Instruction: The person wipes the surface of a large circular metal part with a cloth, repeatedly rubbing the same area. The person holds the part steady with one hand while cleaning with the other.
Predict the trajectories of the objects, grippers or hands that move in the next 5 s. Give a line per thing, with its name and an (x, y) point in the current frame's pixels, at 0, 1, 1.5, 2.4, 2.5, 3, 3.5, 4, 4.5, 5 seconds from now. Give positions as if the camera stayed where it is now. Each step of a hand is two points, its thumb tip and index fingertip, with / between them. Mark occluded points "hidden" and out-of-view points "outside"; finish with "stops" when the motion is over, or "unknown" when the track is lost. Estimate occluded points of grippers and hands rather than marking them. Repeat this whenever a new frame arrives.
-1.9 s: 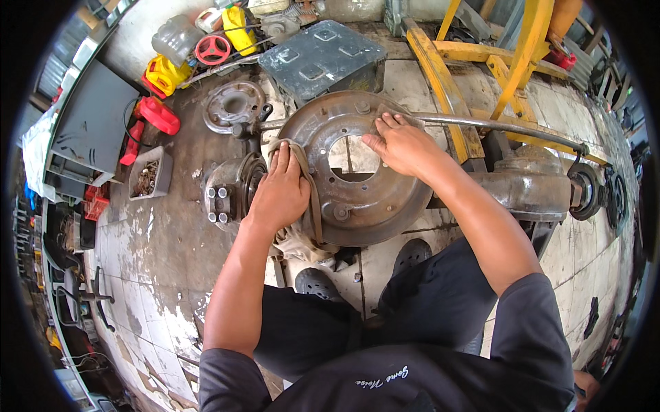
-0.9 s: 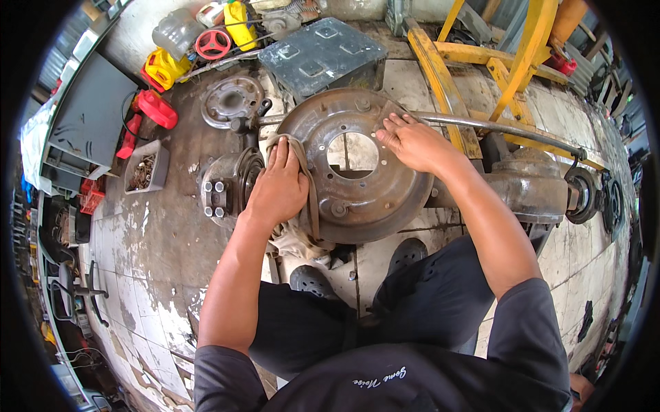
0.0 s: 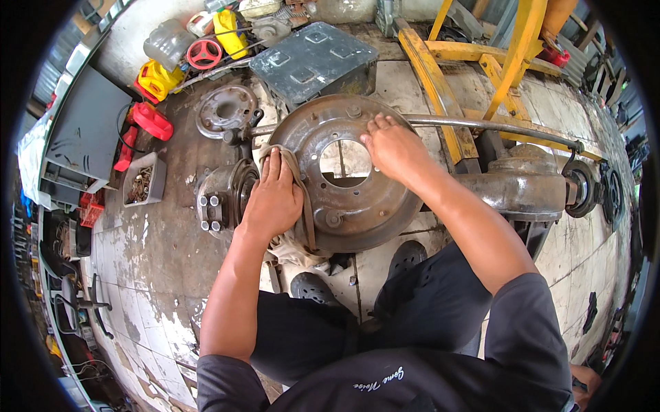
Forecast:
brown sandpaper piece: (386, 122) (389, 118) (380, 116) (376, 110) (374, 110) (392, 105) (376, 108) (387, 115) (381, 111) (382, 109)
right hand: (365, 139)/(375, 125) (358, 139)/(381, 113) (357, 138)/(374, 110) (358, 136)/(369, 109) (363, 137)/(369, 111) (382, 123)/(374, 112) (363, 124)/(370, 103) (354, 136)/(371, 105) (349, 138)/(370, 104) (347, 138)/(371, 103)

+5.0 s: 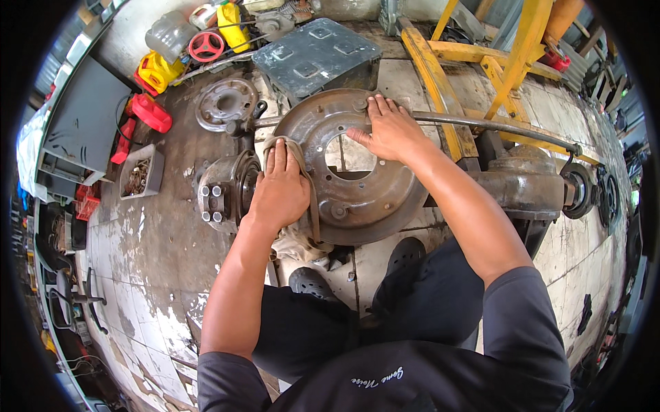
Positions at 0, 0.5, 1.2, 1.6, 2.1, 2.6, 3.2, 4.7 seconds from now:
brown sandpaper piece: (387, 106) (389, 107) (394, 118) (398, 119) (400, 116) (397, 109) (389, 110) (382, 113)
right hand: (351, 133)/(376, 99) (352, 135)/(378, 100) (354, 144)/(378, 111) (359, 137)/(384, 110) (366, 136)/(381, 118) (372, 124)/(380, 103) (357, 130)/(380, 100) (355, 147)/(362, 120)

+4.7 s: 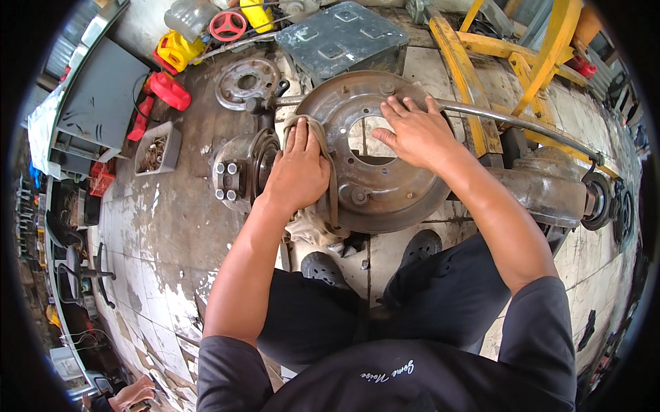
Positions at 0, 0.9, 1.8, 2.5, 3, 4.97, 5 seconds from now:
right hand: (381, 131)/(390, 104) (386, 132)/(393, 104) (386, 123)/(397, 98) (396, 114)/(408, 90) (388, 120)/(399, 94) (401, 120)/(399, 102) (401, 120)/(399, 102)

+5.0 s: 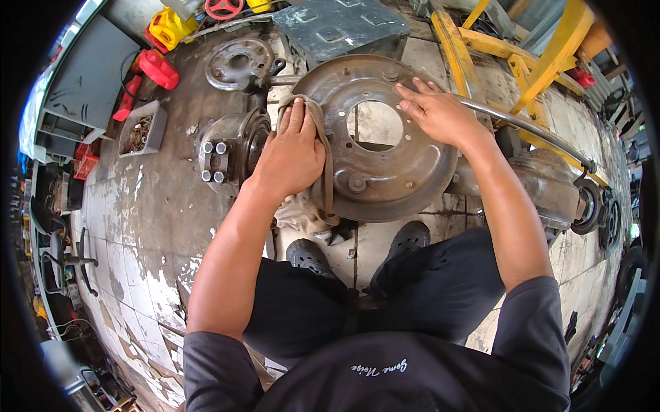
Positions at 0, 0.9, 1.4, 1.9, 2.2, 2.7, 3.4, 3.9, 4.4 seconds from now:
brown sandpaper piece: (420, 85) (423, 82) (421, 81) (419, 80) (418, 77) (421, 78) (423, 72) (422, 71) (417, 64)

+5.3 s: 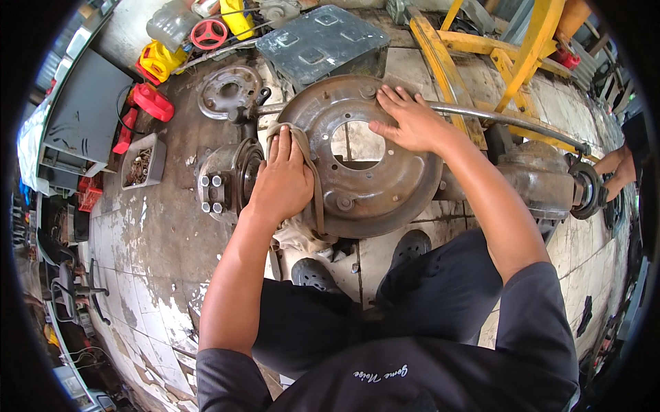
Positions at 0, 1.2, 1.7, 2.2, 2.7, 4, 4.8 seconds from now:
right hand: (368, 125)/(382, 89) (382, 111)/(384, 92) (362, 120)/(383, 87) (363, 122)/(384, 90) unknown

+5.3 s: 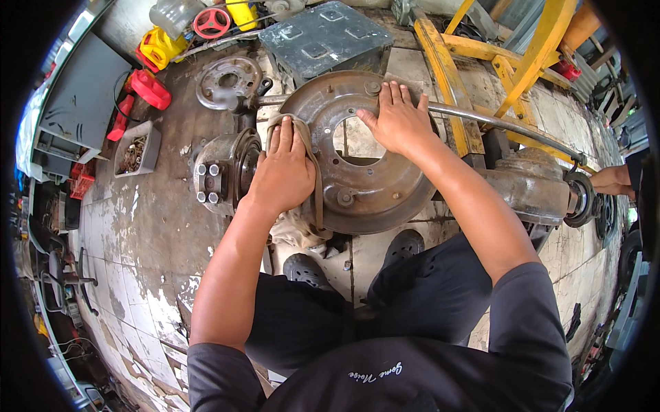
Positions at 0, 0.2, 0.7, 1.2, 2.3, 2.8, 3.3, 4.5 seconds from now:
right hand: (362, 113)/(388, 86) (361, 118)/(386, 90) (363, 118)/(386, 90) (373, 117)/(391, 88) (362, 116)/(387, 82) (364, 124)/(389, 88) (378, 101)/(391, 86) (361, 121)/(387, 90)

